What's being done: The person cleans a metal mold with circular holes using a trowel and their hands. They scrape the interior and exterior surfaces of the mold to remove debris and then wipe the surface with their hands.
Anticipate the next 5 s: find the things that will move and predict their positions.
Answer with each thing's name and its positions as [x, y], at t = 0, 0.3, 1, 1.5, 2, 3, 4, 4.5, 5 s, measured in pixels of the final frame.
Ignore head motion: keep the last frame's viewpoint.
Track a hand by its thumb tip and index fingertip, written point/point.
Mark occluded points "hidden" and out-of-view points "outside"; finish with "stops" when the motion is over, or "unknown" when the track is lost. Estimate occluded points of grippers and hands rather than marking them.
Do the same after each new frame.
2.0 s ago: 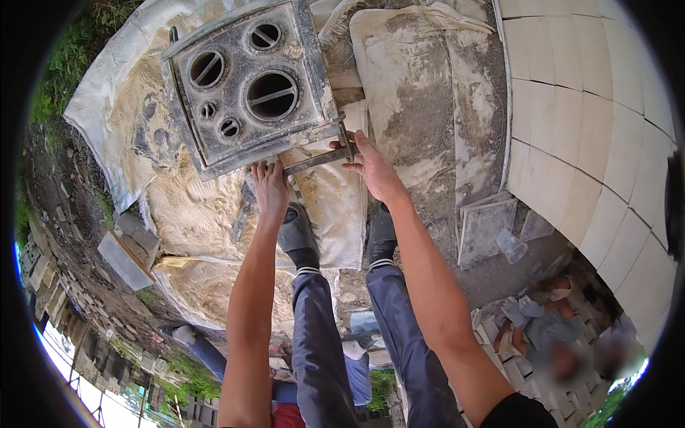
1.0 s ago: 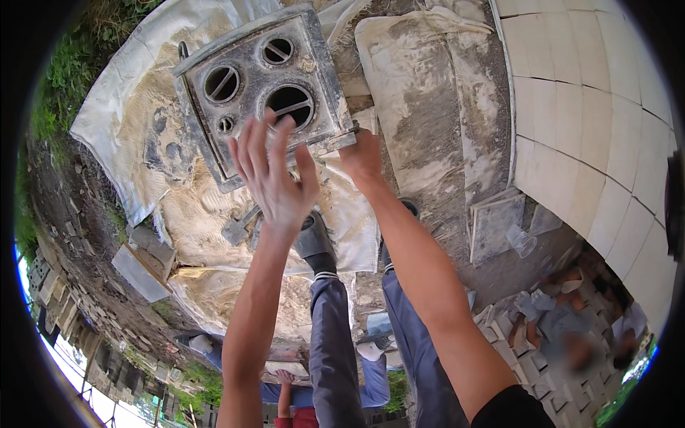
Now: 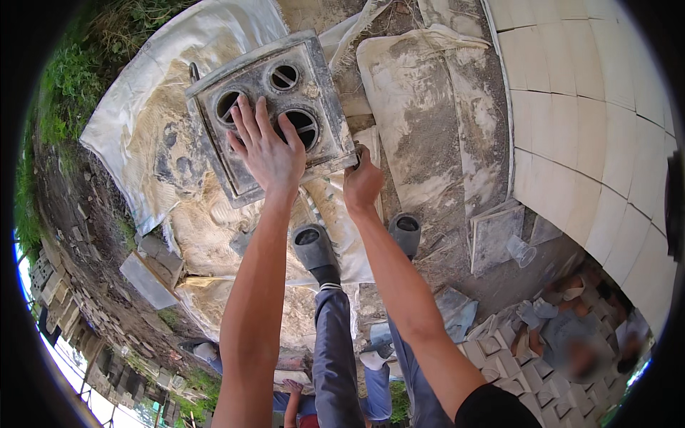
large pipe insert with crossbar: [300, 129] [300, 129] [300, 129] [300, 129] [300, 129] [318, 131] [315, 127] [315, 127] [313, 135]
left hand: [282, 115]/[260, 99] [284, 115]/[262, 99] [285, 118]/[264, 100] [282, 127]/[266, 111] [274, 141]/[264, 126] [285, 189]/[301, 189] [282, 185]/[304, 180] [282, 186]/[302, 179] [286, 191]/[301, 193]
right hand: [348, 162]/[359, 149] [348, 164]/[353, 157] [354, 167]/[364, 147] [345, 174]/[349, 173] [364, 158]/[366, 150] [296, 142]/[318, 136] [297, 136]/[318, 131] [292, 138]/[319, 131] [303, 148]/[317, 140]

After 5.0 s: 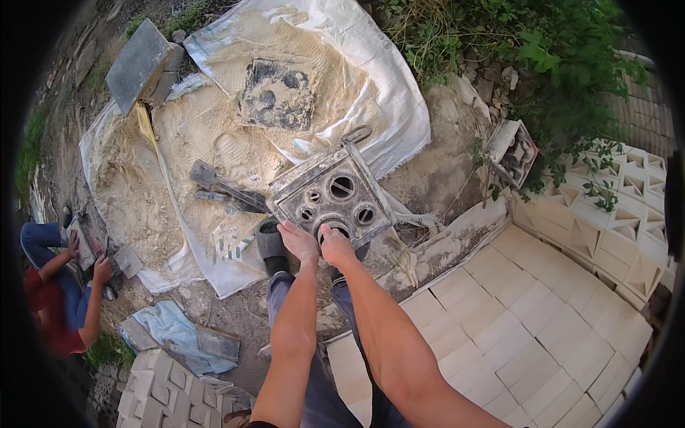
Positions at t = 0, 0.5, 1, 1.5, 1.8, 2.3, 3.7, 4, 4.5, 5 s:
large pipe insert with crossbar: [334, 232] [376, 291] [406, 305] [417, 287] [430, 263] [437, 183] [426, 138] stops
left hand: [286, 219]/[280, 221] [274, 231]/[273, 235] [367, 286]/[365, 298] [414, 268]/[418, 275] [422, 241]/[425, 249] [429, 170]/[428, 174] [316, 173]/[307, 168] stops
right hand: [325, 229]/[327, 228] [375, 288]/[368, 294] [388, 318]/[399, 310] [411, 306]/[417, 294] [426, 284]/[435, 270] [432, 195]/[442, 176] [347, 196]/[350, 185] [341, 193]/[344, 192] stops

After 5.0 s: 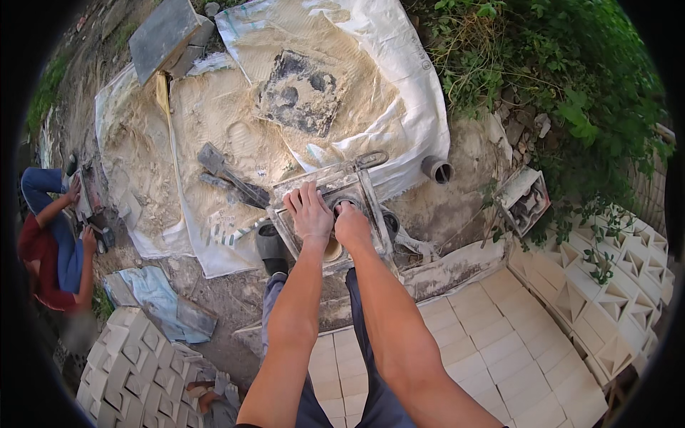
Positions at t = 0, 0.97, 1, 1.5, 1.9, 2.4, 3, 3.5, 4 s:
medium pipe insert with crossbar: [345, 209] [347, 211] [346, 211] [344, 212] [343, 231] [410, 271] [415, 205] [416, 180] [422, 180]
left hand: [319, 194]/[312, 183] [319, 195]/[314, 182] [319, 194]/[314, 182] [318, 195]/[312, 183] [314, 197]/[309, 184] [390, 252]/[391, 266] [407, 189]/[413, 198] [409, 179]/[405, 181] [347, 239]/[345, 228]
right hand: [341, 209]/[341, 210] [341, 209]/[343, 210] [342, 209]/[343, 210] [339, 211]/[342, 214] [346, 238]/[347, 240] [411, 285]/[410, 283] [423, 212]/[425, 202] [415, 199]/[427, 189] [378, 241]/[375, 238]

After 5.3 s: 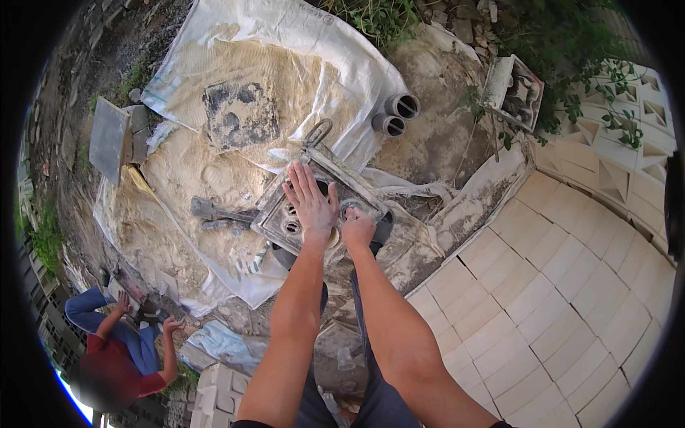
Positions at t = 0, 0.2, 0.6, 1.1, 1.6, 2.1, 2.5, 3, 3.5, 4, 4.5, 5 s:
long-handled flat metal trowel: [223, 213] [223, 213] [223, 213] [223, 213] [223, 213] [214, 247] [342, 248] [427, 251] [428, 244] [427, 246] [425, 249] [422, 245]
left hand: [334, 183]/[304, 164] [337, 181]/[305, 164] [337, 182]/[307, 163] [325, 188]/[306, 169] [235, 211]/[237, 198] [214, 253]/[212, 246] [308, 246]/[309, 236] [316, 190]/[295, 172] [312, 188]/[285, 167] [307, 192]/[286, 167] stops
right hand: [348, 209]/[353, 210] [352, 209]/[352, 211] [349, 214]/[353, 210] [355, 226]/[355, 220] [266, 222]/[271, 221] [233, 238]/[228, 239] [347, 220]/[337, 234] [373, 226]/[387, 225] [371, 222]/[385, 222] [371, 223]/[380, 222] [369, 222]/[377, 220] [353, 216]/[367, 220]

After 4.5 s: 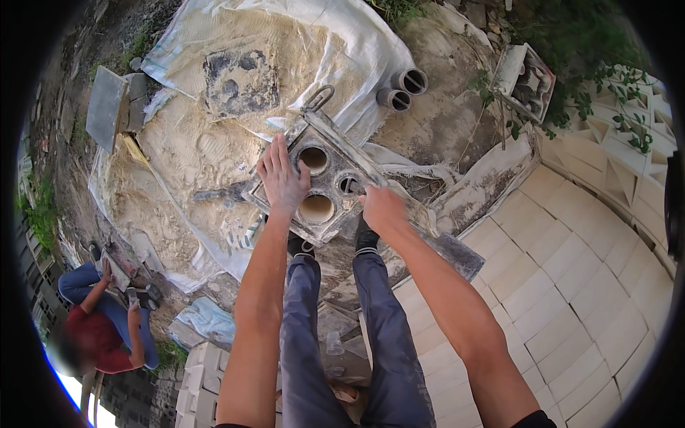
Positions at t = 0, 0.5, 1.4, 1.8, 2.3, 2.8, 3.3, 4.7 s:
long-handled flat metal trowel: [420, 230] [416, 225] [397, 224] [418, 251] [406, 196] [388, 185] stops
left hand: [300, 163]/[277, 134] [295, 162]/[273, 135] [295, 163]/[272, 136] [292, 165]/[271, 138] [288, 179]/[271, 159] [304, 185]/[304, 166] [280, 196]/[256, 186] [319, 157]/[292, 140]
right hand: [361, 197]/[370, 196] [345, 191]/[359, 196] [347, 193]/[359, 202] [349, 210]/[362, 218] [389, 172]/[394, 169] [390, 174]/[389, 169] [351, 198]/[356, 186] [344, 193]/[341, 192]

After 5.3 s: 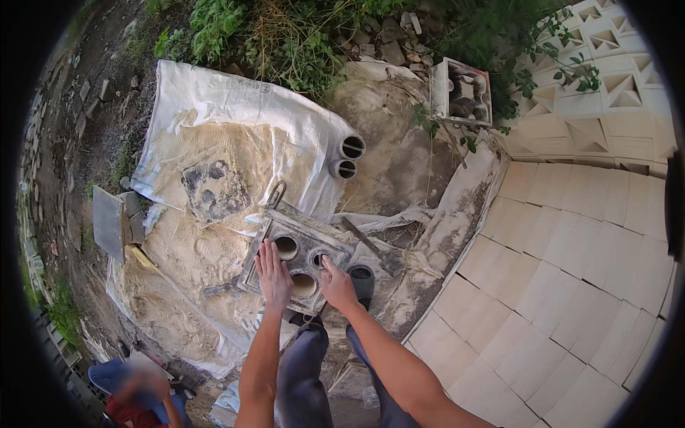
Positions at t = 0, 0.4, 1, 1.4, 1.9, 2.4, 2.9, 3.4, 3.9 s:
left hand: [284, 262]/[270, 242] [251, 287]/[229, 277] [261, 267]/[248, 262] [265, 250]/[255, 242] [271, 274]/[259, 242] [261, 286]/[262, 277] [265, 289]/[263, 276] [289, 277]/[288, 268] [318, 264]/[310, 262]
right hand: [323, 273]/[326, 256] [318, 292]/[316, 285] [329, 283]/[331, 277] [328, 259]/[357, 257] [320, 266]/[331, 256] [300, 277]/[313, 264] [299, 301]/[299, 292] [317, 287]/[320, 278] [334, 267]/[339, 260]

